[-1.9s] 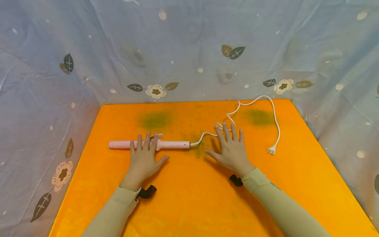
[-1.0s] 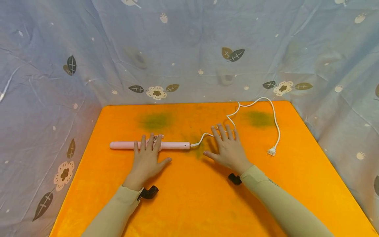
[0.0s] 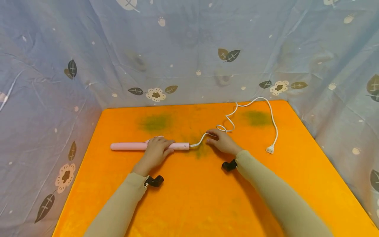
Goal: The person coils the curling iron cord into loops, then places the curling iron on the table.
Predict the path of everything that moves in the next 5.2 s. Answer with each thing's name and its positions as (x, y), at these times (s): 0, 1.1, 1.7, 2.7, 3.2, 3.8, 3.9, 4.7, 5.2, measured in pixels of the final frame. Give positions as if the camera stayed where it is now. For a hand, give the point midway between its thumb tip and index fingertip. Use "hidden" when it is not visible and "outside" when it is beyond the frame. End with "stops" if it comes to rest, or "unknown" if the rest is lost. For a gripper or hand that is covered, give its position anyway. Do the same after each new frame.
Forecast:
pink curling iron with white cord: (160, 146) (160, 146) (162, 144) (165, 141) (165, 146) (166, 153) (166, 154) (166, 146) (163, 142)
left hand: (175, 146) (175, 146) (173, 143) (178, 138) (180, 143) (181, 154) (180, 154) (177, 145) (174, 139)
right hand: (207, 137) (209, 135) (213, 135) (194, 145) (193, 147) (194, 145) (194, 143) (192, 148) (190, 156)

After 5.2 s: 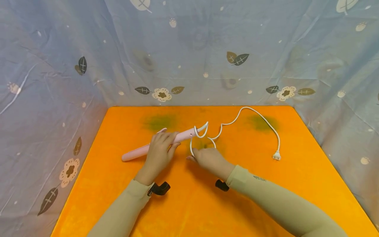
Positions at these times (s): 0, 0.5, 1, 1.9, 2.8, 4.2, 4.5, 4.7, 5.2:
pink curling iron with white cord: (169, 142) (165, 143) (166, 153) (166, 157) (166, 147) (165, 151) (166, 154) (167, 156) (167, 157)
left hand: (180, 140) (179, 141) (182, 152) (181, 158) (176, 146) (179, 149) (180, 153) (181, 156) (181, 158)
right hand: (194, 158) (196, 152) (199, 143) (200, 138) (192, 152) (198, 150) (197, 141) stops

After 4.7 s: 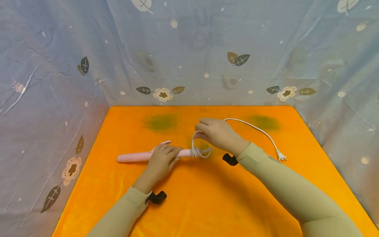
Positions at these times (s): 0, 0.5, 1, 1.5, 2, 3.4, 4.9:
pink curling iron with white cord: (168, 155) (168, 156) (170, 153) (169, 147) (168, 144) (170, 151) (172, 146)
left hand: (182, 155) (182, 157) (182, 154) (179, 146) (179, 142) (184, 150) (182, 145)
right hand: (198, 136) (197, 139) (197, 149) (200, 153) (199, 163) (200, 148) (194, 151)

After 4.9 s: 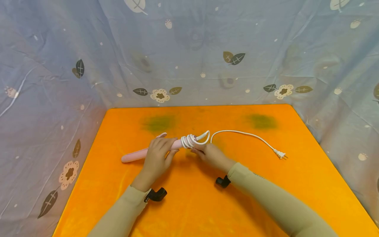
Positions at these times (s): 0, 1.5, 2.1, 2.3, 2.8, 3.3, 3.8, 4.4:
pink curling iron with white cord: (169, 147) (167, 145) (171, 158) (172, 159) (173, 160) (172, 155) (172, 147) (169, 148)
left hand: (179, 145) (180, 142) (187, 157) (187, 160) (187, 160) (183, 152) (181, 145) (180, 145)
right hand: (191, 151) (190, 146) (195, 138) (194, 137) (198, 141) (199, 152) (195, 164) (194, 160)

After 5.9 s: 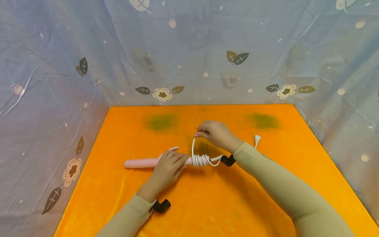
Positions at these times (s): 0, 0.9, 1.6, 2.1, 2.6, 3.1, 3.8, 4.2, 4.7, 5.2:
pink curling iron with white cord: (175, 161) (174, 149) (169, 148) (171, 153) (174, 161) (175, 162) (175, 156) (174, 150) (170, 146) (169, 147)
left hand: (189, 162) (184, 147) (180, 145) (183, 151) (187, 161) (188, 161) (185, 154) (183, 149) (181, 143) (180, 143)
right hand: (197, 137) (194, 159) (196, 164) (192, 152) (195, 143) (199, 141) (199, 152) (194, 160) (197, 168) (200, 169)

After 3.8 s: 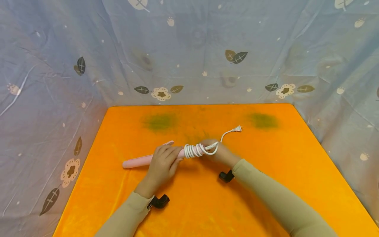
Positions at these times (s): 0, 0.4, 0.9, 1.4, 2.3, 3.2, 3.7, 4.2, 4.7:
pink curling iron with white cord: (174, 155) (173, 150) (169, 146) (168, 147) (174, 160) (175, 161) (174, 149) (172, 144) (170, 138)
left hand: (184, 154) (183, 148) (180, 142) (179, 143) (188, 160) (187, 161) (183, 148) (179, 140) (177, 135)
right hand: (198, 151) (194, 159) (197, 167) (199, 169) (197, 142) (202, 139) (197, 150) (197, 159) (201, 164)

